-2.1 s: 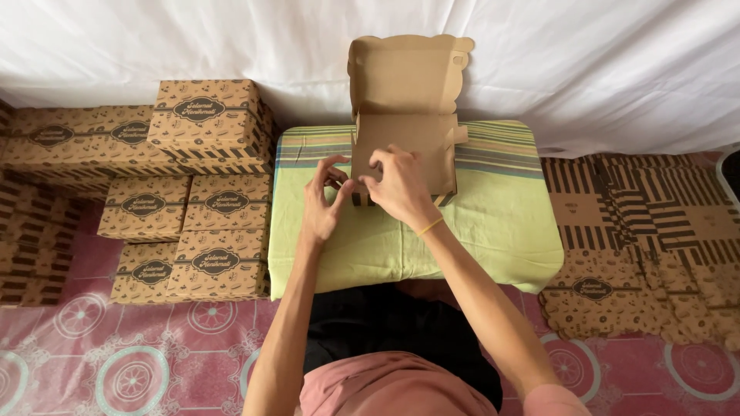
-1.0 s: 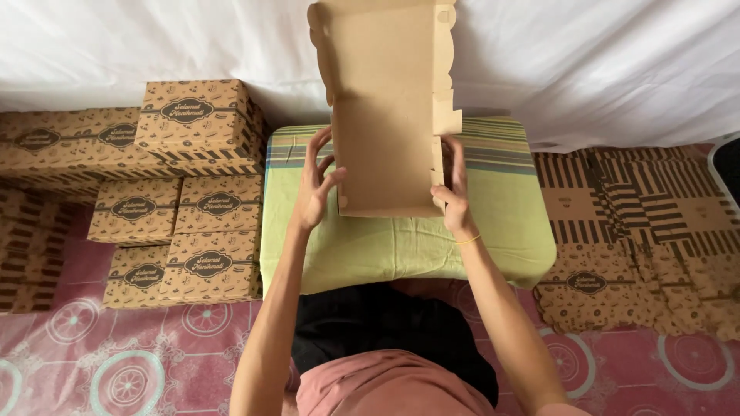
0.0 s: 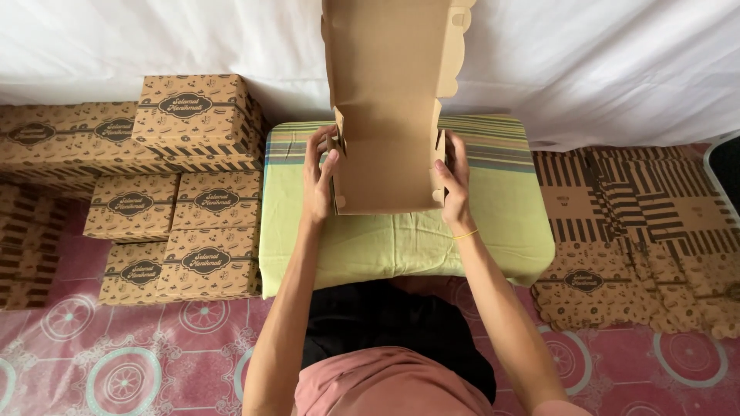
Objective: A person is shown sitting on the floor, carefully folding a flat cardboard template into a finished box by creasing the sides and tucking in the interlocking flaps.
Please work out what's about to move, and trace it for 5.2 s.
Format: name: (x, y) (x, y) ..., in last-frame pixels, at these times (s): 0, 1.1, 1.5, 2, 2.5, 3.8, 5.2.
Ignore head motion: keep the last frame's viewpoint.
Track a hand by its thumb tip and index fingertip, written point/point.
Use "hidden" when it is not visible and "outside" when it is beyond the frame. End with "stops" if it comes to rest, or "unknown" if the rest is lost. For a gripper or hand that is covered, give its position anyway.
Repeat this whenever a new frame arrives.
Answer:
brown cardboard box with scalloped lid: (388, 113) (378, 147) stops
left hand: (337, 152)/(335, 128) (332, 147)/(338, 150) (333, 144)/(313, 120) (341, 155)/(322, 131) (342, 163)/(323, 135) (345, 163)/(327, 130) (429, 160)/(428, 158)
right hand: (434, 165)/(440, 130) (428, 154)/(422, 147) (430, 155)/(423, 155) (431, 156)/(433, 146) (436, 159)/(443, 145) (436, 154)/(444, 154) (446, 154)/(443, 156)

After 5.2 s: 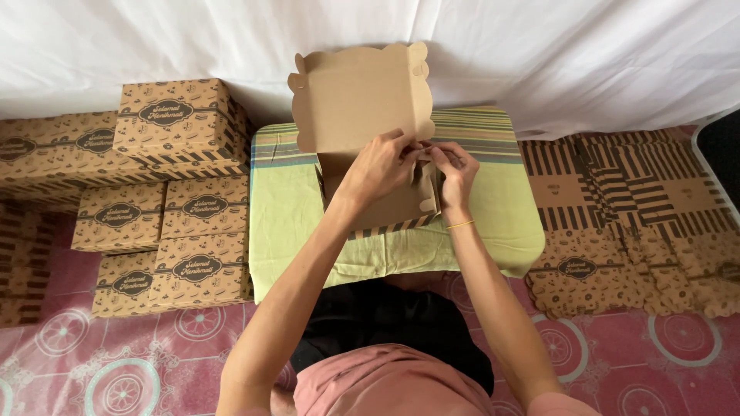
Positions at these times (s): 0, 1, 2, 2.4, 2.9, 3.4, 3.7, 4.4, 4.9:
left hand: (414, 154)/(413, 152) (411, 156)/(413, 152) (413, 156)/(414, 112) (411, 151)/(398, 95) (406, 152)/(391, 98) (396, 159)/(388, 99) (403, 165)/(398, 112) (323, 158)/(319, 150) (331, 168)/(322, 151)
right hand: (432, 147)/(428, 149) (430, 152)/(427, 150) (422, 155)/(422, 151) (410, 160)/(420, 135) (406, 159)/(414, 148) (409, 156)/(417, 152) (411, 157)/(409, 158) (414, 160)/(413, 163) (343, 151)/(322, 134)

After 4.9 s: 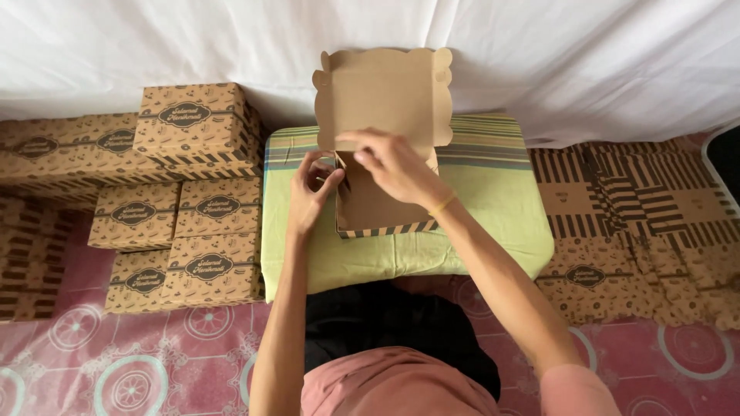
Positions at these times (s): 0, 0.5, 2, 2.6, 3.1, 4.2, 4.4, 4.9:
left hand: (343, 172)/(335, 156) (334, 171)/(326, 162) (336, 172)/(328, 166) (337, 175)/(329, 166) (339, 173)/(326, 161) (329, 170)/(320, 167) (329, 169)/(322, 167) (337, 174)/(327, 177)
right hand: (357, 156)/(336, 139) (344, 164)/(332, 162) (350, 169)/(332, 166) (348, 171)/(328, 164) (347, 175)/(325, 166) (339, 177)/(322, 161) (340, 177)/(321, 159) (346, 170)/(340, 175)

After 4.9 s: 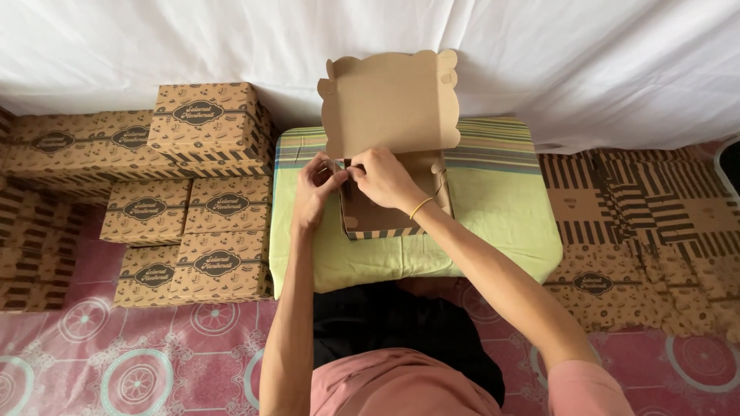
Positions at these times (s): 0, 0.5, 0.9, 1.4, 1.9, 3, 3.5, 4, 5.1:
brown cardboard box with scalloped lid: (391, 147) (389, 147) (388, 147) (387, 147) (387, 146) (388, 153) (353, 158) (394, 136) (386, 151)
left hand: (347, 173)/(336, 176) (349, 181)/(343, 157) (353, 188)/(347, 152) (344, 186)/(342, 149) (348, 175)/(341, 149) (336, 166)/(338, 158) (325, 170)/(330, 163) (328, 148)/(333, 145) (341, 161)/(344, 152)
right hand: (356, 170)/(350, 175) (351, 169)/(355, 184) (347, 169)/(347, 181) (352, 171)/(352, 181) (351, 173)/(351, 182) (348, 203)/(350, 187) (404, 193)/(390, 185) (445, 126)/(442, 119) (414, 186)/(410, 158)

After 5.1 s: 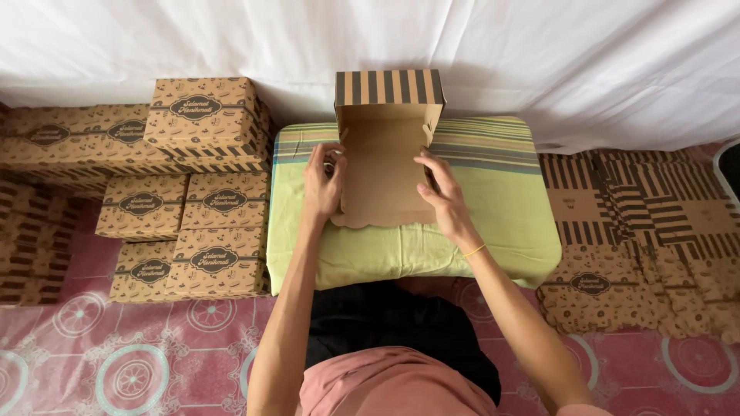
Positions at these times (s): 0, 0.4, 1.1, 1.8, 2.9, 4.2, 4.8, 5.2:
left hand: (341, 157)/(344, 148) (362, 163)/(356, 155) (386, 179)/(379, 149) (400, 183)/(382, 152) (344, 208)/(377, 185) (353, 229)/(350, 202) (345, 210)/(349, 202) (347, 212)/(350, 201)
right hand: (415, 183)/(411, 155) (398, 199)/(398, 167) (396, 212)/(389, 170) (438, 182)/(441, 147) (431, 190)/(413, 176) (429, 226)/(420, 188) (429, 199)/(428, 187) (435, 194)/(427, 185)

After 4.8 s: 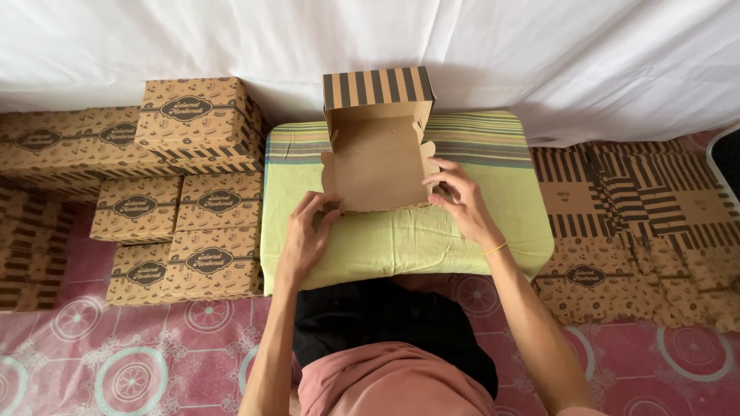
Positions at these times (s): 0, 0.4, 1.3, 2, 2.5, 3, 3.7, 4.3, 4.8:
left hand: (339, 209)/(343, 201) (341, 210)/(344, 200) (329, 196)/(321, 171) (334, 198)/(322, 171) (334, 199)/(321, 170) (335, 199)/(326, 174) (335, 198)/(327, 175) (336, 199)/(330, 179) (334, 200)/(339, 197)
right hand: (424, 196)/(422, 185) (429, 191)/(421, 182) (345, 208)/(328, 200) (342, 208)/(328, 200) (342, 207)/(329, 201) (346, 210)/(331, 198) (351, 201)/(348, 202) stops

